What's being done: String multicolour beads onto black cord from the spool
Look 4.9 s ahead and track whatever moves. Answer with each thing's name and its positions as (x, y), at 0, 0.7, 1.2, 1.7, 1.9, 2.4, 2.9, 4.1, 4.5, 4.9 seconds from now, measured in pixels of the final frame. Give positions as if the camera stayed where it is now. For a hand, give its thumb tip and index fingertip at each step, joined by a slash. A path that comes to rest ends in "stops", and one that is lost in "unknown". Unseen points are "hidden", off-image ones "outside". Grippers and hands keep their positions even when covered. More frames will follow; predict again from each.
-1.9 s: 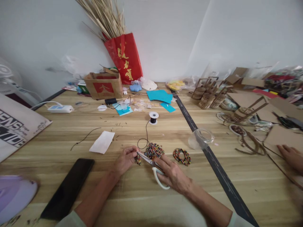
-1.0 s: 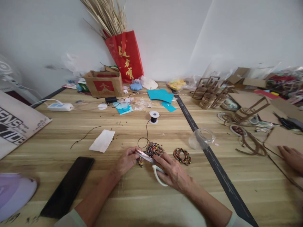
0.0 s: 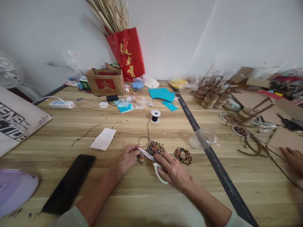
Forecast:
white-handled scissors: (156, 163) (155, 173) (151, 178) stops
multicolour bead bracelet: (141, 159) (134, 150) (140, 156) (149, 165) (150, 166) (153, 166) (152, 166) (153, 167) (159, 164) (179, 144)
left hand: (140, 152)/(141, 151) (134, 143)/(134, 141) (143, 149)/(143, 147) (153, 159)/(153, 156) (156, 164)/(156, 161) (156, 164)/(155, 159) (154, 161)/(152, 157) (154, 159)/(154, 156) (152, 157)/(153, 155) (151, 156)/(151, 154)
right hand: (157, 167)/(153, 158) (159, 177)/(158, 174) (155, 185)/(153, 179) (154, 172)/(158, 170) (153, 171)/(158, 168) (157, 164)/(156, 164) (156, 164)/(156, 162) (156, 166)/(156, 164) (162, 156)/(162, 155) (182, 141)/(182, 141)

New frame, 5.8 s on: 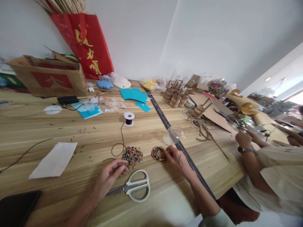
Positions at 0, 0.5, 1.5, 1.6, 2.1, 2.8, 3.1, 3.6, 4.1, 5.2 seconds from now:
white-handled scissors: (131, 187) (131, 187) (131, 195) stops
black cord: (119, 144) (119, 144) (119, 144) (119, 144) (122, 144) (123, 146) (123, 145) (119, 155) (113, 158) (121, 159)
left hand: (127, 167)/(126, 164) (123, 164)/(123, 161) (108, 153)/(109, 152) (107, 152)/(108, 151) (120, 141)/(122, 141) (119, 144)/(121, 146) (119, 144)/(119, 146) (109, 162)/(112, 163) (113, 153)/(112, 156) (128, 147)/(124, 142)
right hand: (166, 152)/(166, 153) (165, 152)/(163, 154) (130, 195)/(132, 187) (131, 187)/(133, 183) (134, 181)/(137, 181) (134, 181)/(134, 180) (134, 180)/(135, 181) (134, 180)/(135, 180) (134, 180)/(136, 180) (139, 166)/(132, 162)

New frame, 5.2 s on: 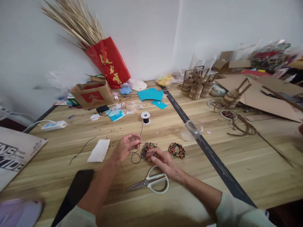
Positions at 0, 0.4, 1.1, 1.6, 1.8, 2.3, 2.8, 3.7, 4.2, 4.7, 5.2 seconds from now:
black cord: (137, 151) (137, 152) (134, 147) (131, 159) (133, 168) (138, 154) (139, 150) (139, 151) (139, 151) (139, 151) (138, 158)
white spool of black cord: (146, 118) (146, 118) (146, 118) (145, 120) (144, 122) (144, 123) (145, 125) (142, 123) stops
left hand: (141, 142)/(140, 138) (142, 140)/(139, 136) (133, 142)/(132, 139) (133, 161)/(131, 161) (133, 173)/(132, 175) (142, 139)/(142, 138) (144, 125)/(151, 121) (144, 121)/(142, 115) (144, 122)/(145, 115) (144, 123)/(145, 115) (140, 113)/(135, 111)
right hand: (152, 158)/(147, 155) (139, 152)/(136, 149) (158, 160)/(158, 171) (164, 147)/(158, 148) (165, 147)/(158, 150) (152, 178)/(151, 194) (151, 182)/(150, 198) (152, 185)/(153, 200) (152, 185)/(153, 199) (151, 188)/(153, 202) outside

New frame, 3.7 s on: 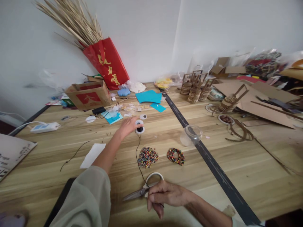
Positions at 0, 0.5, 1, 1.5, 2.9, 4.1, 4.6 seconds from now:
white-handled scissors: (144, 190) (144, 190) (144, 190) (144, 190) (144, 190) (157, 209) (159, 208)
black cord: (136, 158) (137, 158) (136, 158) (136, 167) (115, 170) (124, 192) (112, 179)
left hand: (142, 125)/(140, 118) (142, 125)/(143, 118) (142, 127)/(143, 119) (138, 117)/(133, 114) (136, 186)/(141, 174) (141, 163)/(138, 167) (145, 163)/(144, 168)
right hand: (150, 197)/(151, 213) (150, 198)/(151, 212) (149, 200)/(150, 215) outside (144, 181)/(148, 189) (167, 213)/(153, 202) (146, 164)/(147, 165)

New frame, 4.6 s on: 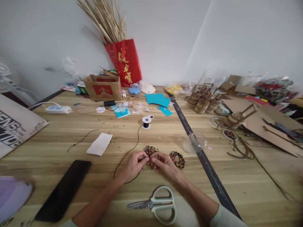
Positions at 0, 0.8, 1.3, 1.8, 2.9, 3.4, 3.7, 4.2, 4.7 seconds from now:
left hand: (150, 159)/(148, 163) (153, 163)/(150, 166) (152, 163)/(149, 167) (149, 172)/(144, 171) (148, 161)/(145, 164) (147, 159)/(144, 162) (143, 155)/(143, 159) (146, 155)/(148, 158) (147, 157)/(150, 159)
right hand: (151, 159)/(150, 161) (151, 159)/(152, 162) (152, 159)/(153, 163) (154, 156)/(154, 160) (159, 154)/(157, 154) (164, 151)/(159, 146) (158, 155)/(154, 144) (149, 161)/(151, 146) (146, 162)/(147, 145)

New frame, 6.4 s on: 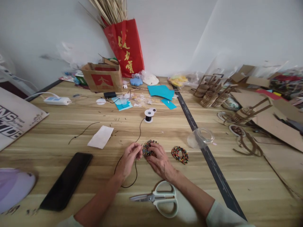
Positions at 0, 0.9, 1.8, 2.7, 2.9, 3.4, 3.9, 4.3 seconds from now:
black cord: (116, 165) (117, 165) (116, 166) (119, 181) (119, 182) stops
left hand: (142, 146)/(141, 151) (142, 147)/(140, 152) (148, 157)/(147, 160) (146, 162)/(150, 166) (151, 163)/(150, 166) (153, 165)/(149, 167) (152, 163)/(148, 165) (151, 162)/(148, 163)
right hand: (149, 159)/(146, 161) (150, 158)/(148, 159) (152, 159)/(149, 156) (154, 161)/(150, 162) (153, 161)/(150, 161) (152, 161)/(150, 163) stops

